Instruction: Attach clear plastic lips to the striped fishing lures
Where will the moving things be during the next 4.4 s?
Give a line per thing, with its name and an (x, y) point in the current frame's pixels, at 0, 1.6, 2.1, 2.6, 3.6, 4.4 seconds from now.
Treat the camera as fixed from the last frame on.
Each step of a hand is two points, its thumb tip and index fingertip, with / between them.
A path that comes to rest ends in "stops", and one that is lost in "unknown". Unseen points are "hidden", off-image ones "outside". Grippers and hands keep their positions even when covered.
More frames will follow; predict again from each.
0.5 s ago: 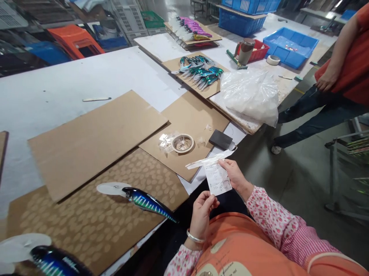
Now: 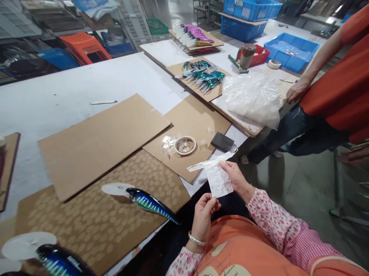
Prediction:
white paper note: (218, 177) hidden hidden (216, 186) (209, 178) (209, 180)
left hand: (217, 196)/(215, 200) (215, 200)/(214, 203) (218, 207)/(214, 207) (214, 206)/(210, 208) (209, 199)/(209, 201) (209, 200)/(208, 201)

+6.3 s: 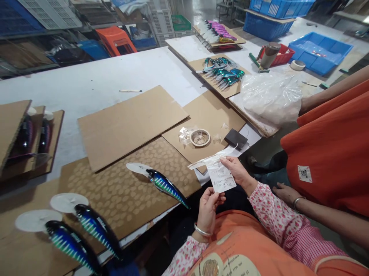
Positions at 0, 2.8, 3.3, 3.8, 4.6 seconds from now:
left hand: (219, 191)/(218, 193) (226, 202)/(224, 200) (224, 202)/(221, 200) unknown
right hand: (220, 159)/(219, 164) (227, 160)/(218, 168) (203, 179)/(205, 184) (202, 180)/(206, 188) (213, 162)/(214, 164)

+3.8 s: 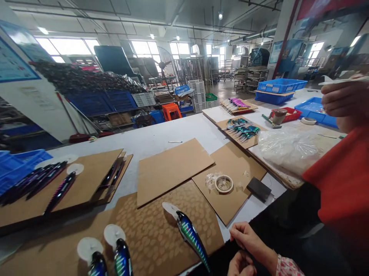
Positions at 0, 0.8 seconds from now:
right hand: (229, 228)/(232, 241) (239, 209)/(240, 212)

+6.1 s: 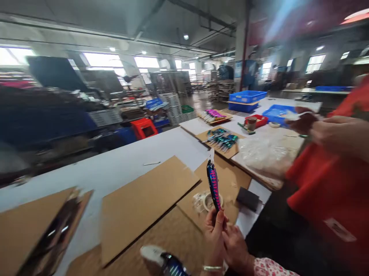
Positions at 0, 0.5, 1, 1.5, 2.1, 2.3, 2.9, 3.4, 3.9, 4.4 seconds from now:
pink striped fishing lure: (213, 184) (47, 241) outside outside stops
white tape roll: (211, 202) (211, 202) (211, 202) (211, 202) (215, 201) (214, 201) (207, 218) (205, 248) (208, 253) (207, 257)
blue-green striped fishing lure: (173, 267) (173, 267) (173, 267) (173, 267) (182, 267) (180, 271) outside stops
left hand: (221, 210)/(223, 211) (22, 270)/(34, 273) outside (102, 255)/(103, 250) (198, 269)/(191, 257) outside/(195, 265) (203, 254)/(193, 238) (199, 271)/(201, 261) outside/(196, 275) outside

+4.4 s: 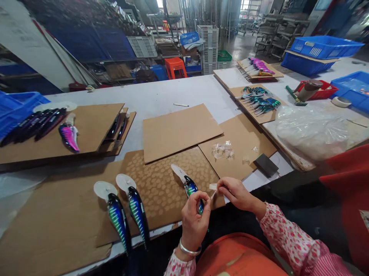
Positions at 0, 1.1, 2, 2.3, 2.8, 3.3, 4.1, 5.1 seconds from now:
white tape roll: (217, 188) (233, 158) stops
blue-green striped fishing lure: (193, 191) (193, 191) (197, 211) (194, 212) (191, 215) (189, 216) stops
small strip of tape: (213, 195) (177, 167) (190, 190) (190, 192) (188, 190) (187, 189) (185, 189) hidden
left hand: (208, 200)/(208, 198) (174, 169)/(172, 168) (187, 189)/(185, 188) (188, 193)/(187, 188) (187, 191)/(187, 186) (185, 188)/(185, 184) (183, 187)/(183, 179) (183, 190)/(182, 185)
right hand: (219, 187)/(218, 191) (233, 163)/(226, 155) (194, 180)/(190, 180) (190, 189)/(189, 189) (190, 187)/(189, 188) (188, 185)/(187, 186) (188, 188)/(186, 187) (187, 188)/(189, 188)

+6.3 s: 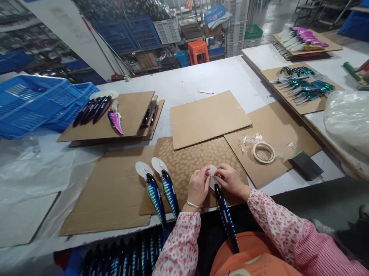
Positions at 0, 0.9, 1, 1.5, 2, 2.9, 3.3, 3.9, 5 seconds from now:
blue-green striped fishing lure: (223, 210) (225, 211) (222, 206) (199, 179) (201, 172) (220, 200) (226, 211) (227, 210) (223, 210)
blue-green striped fishing lure: (170, 191) (170, 191) (170, 191) (165, 182) (179, 191) stops
left hand: (209, 176)/(211, 169) (212, 175)/(211, 171) (212, 175)/(211, 170) (174, 190)/(170, 177) (207, 176)/(191, 164) (228, 202)/(219, 189) (236, 214)/(217, 200) (237, 212)/(221, 201) (229, 208)/(218, 201)
right hand: (215, 176)/(215, 178) (219, 187)/(220, 182) (223, 209)/(220, 191) (200, 174)/(196, 165) (258, 153)/(256, 153) (264, 163)/(261, 162) (243, 185)/(237, 177) (238, 196)/(232, 189) (232, 199)/(228, 192)

